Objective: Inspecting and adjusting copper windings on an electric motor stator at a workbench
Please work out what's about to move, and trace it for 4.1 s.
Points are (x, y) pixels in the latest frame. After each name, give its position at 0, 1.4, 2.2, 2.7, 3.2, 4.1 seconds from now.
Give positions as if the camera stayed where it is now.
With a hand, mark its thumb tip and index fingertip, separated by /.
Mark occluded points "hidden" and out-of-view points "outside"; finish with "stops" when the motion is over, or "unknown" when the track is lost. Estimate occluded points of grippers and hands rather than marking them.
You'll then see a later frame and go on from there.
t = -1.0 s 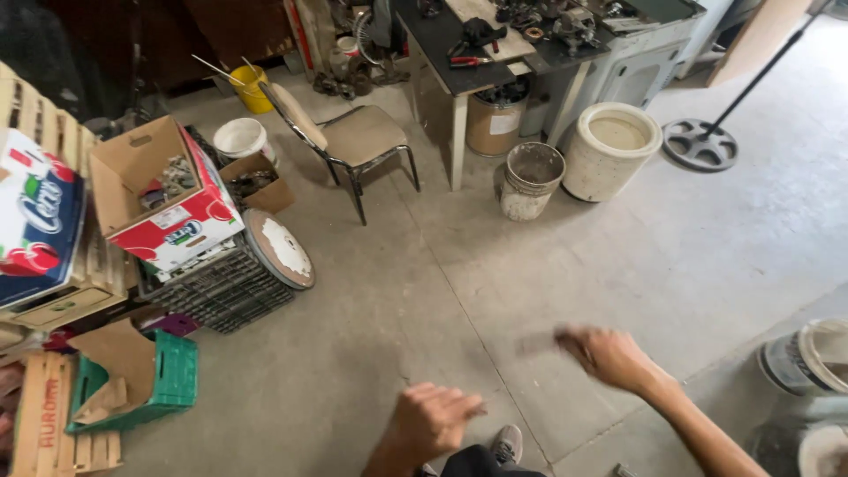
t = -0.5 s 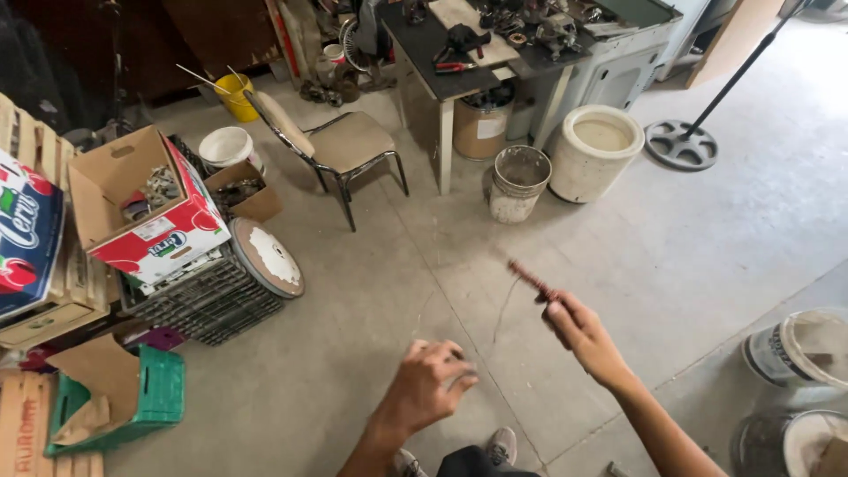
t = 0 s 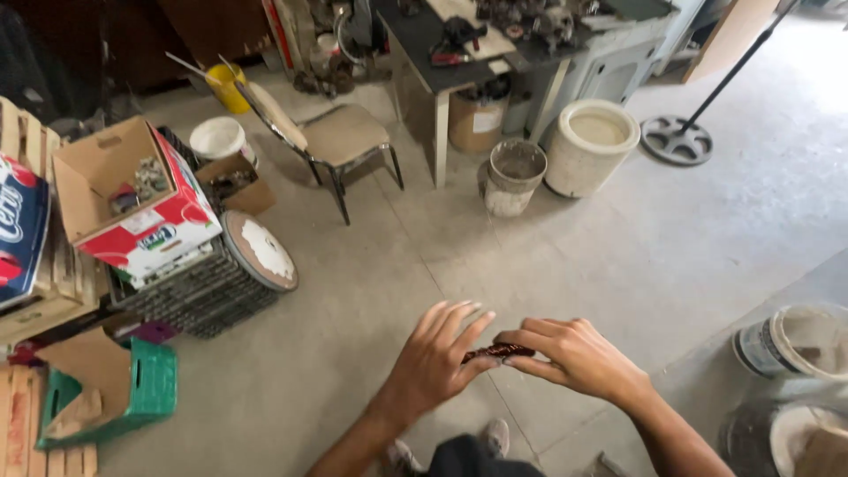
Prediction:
coil of copper wire: (498, 352) (458, 335) (450, 336) (474, 343) (499, 346) (486, 362)
left hand: (495, 357)/(484, 316) (455, 299)/(462, 298) (420, 308)/(462, 335) (490, 345)/(472, 324) (481, 345)/(472, 344) (476, 347)/(489, 339)
right hand: (511, 357)/(501, 334) (455, 367)/(447, 339) (460, 360)/(459, 333) (484, 368)/(484, 363) (513, 357)/(493, 373) (495, 367)/(500, 395)

